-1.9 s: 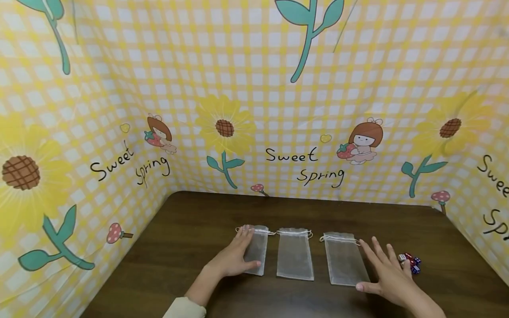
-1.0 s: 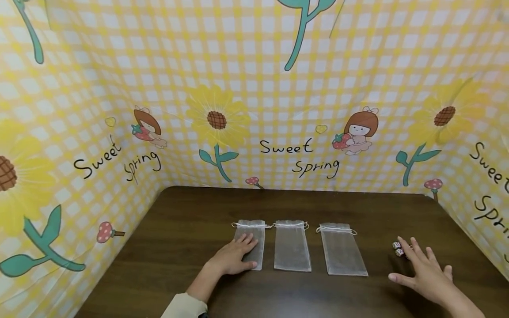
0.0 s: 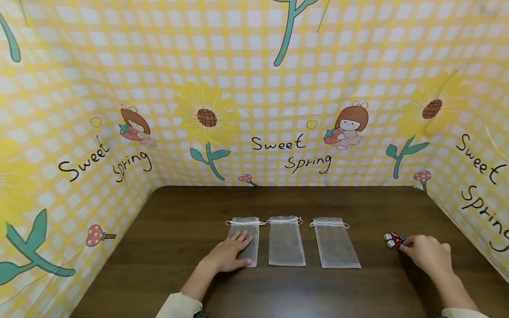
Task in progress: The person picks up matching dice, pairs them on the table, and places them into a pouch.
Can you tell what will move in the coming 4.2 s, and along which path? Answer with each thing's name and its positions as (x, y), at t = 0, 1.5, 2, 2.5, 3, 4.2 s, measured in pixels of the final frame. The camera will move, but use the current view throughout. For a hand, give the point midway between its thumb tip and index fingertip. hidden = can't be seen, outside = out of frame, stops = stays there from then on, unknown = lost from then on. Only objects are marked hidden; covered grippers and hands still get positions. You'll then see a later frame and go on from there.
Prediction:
blue die: (400, 247) (306, 287) stops
blue die: (402, 238) (402, 238) (402, 238) (402, 238) (403, 238) (367, 246)
right hand: (390, 244) (299, 285) (298, 275) (376, 229) (392, 235) (354, 245)

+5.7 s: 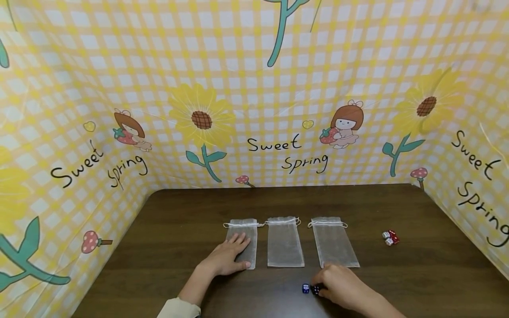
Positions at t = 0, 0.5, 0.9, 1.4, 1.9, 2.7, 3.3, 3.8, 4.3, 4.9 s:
sheer white drawstring pouch: (242, 244) (242, 244) (243, 243) (239, 231) (258, 229) (290, 259) (299, 249) (298, 263) (297, 273) (282, 276)
right hand: (306, 289) (312, 282) (315, 279) (314, 274) (306, 258) (295, 251) (309, 244) (308, 261) (305, 268) (303, 262)

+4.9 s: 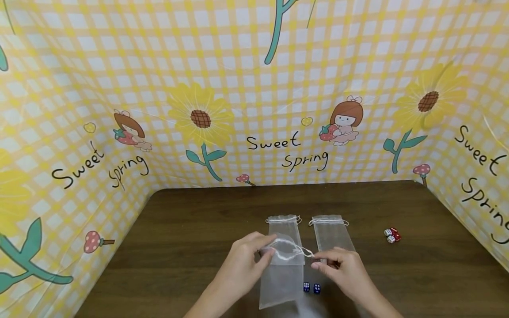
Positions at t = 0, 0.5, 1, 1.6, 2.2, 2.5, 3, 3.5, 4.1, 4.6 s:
sheer white drawstring pouch: (281, 275) (275, 267) (274, 265) (275, 265) (280, 271) (280, 270) (274, 255) stops
blue die: (306, 287) (306, 287) (306, 287) (306, 287) (306, 287) (306, 287) (306, 287) (306, 287) (304, 286) (321, 263)
blue die: (317, 288) (317, 288) (317, 288) (322, 237) (291, 241) (289, 256) (281, 245) stops
left hand: (268, 243) (261, 238) (259, 236) (262, 238) (270, 244) (271, 244) (263, 238) stops
right hand: (303, 261) (305, 281) (307, 287) (311, 238) (285, 240) (280, 244) (300, 235) (294, 267) (295, 285) (309, 260)

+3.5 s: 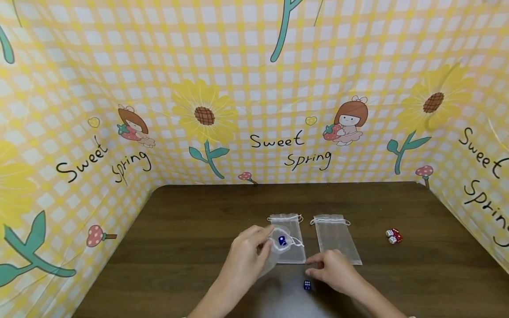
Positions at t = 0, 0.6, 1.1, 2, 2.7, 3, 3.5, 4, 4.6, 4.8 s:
sheer white drawstring pouch: (277, 251) (277, 250) (278, 252) (279, 254) (277, 257) (279, 257) (279, 258) (282, 258) (286, 253) (288, 254)
blue die: (307, 284) (306, 284) (323, 262) (300, 233) (286, 247) (281, 248) (275, 272) (281, 269) (298, 266) (301, 268)
blue die: (282, 240) (282, 240) (284, 242) (284, 244) (283, 252) (283, 253) (270, 277) (276, 272) (294, 268) (296, 271)
right hand: (296, 265) (296, 283) (311, 259) (291, 233) (274, 240) (288, 231) (290, 247) (294, 247) (305, 230) (307, 230)

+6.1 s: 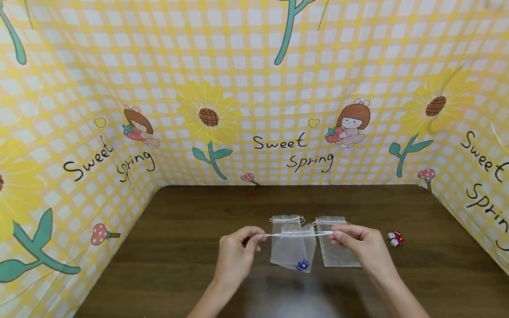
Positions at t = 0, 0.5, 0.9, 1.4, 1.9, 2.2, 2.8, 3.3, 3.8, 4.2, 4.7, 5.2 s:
sheer white drawstring pouch: (293, 248) (291, 247) (291, 246) (291, 246) (291, 242) (289, 241) (247, 241) (225, 246) (225, 242) stops
blue die: (305, 264) (303, 259) (304, 260) (304, 260) (304, 255) (302, 253) (259, 252) (236, 258) (232, 255) stops
blue die: (300, 267) (298, 262) (300, 262) (299, 262) (298, 258) (297, 257) (256, 257) (232, 262) stops
left hand: (256, 234) (250, 233) (247, 232) (243, 231) (239, 229) (234, 230) (195, 233) (176, 244) (192, 229) (211, 240) (212, 234) (266, 215)
right hand: (322, 229) (326, 230) (330, 227) (336, 225) (337, 219) (332, 215) (286, 213) (258, 217) (244, 225) (233, 241) (240, 238) (301, 234)

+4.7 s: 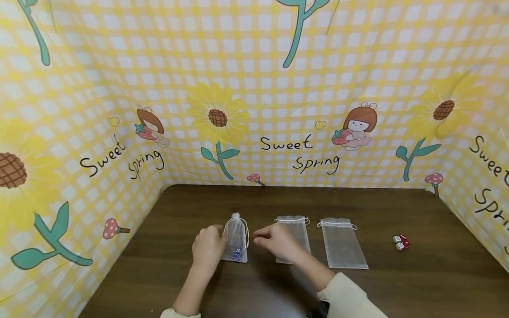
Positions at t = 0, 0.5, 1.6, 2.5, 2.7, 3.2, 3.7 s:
red die: (407, 245) (407, 245) (407, 245) (407, 240) (400, 242) (347, 266) (326, 297)
left hand: (219, 232) (271, 214) (293, 250) unknown
right hand: (246, 236) (307, 234) (408, 240) (398, 240) (390, 242) (335, 267) (316, 298)

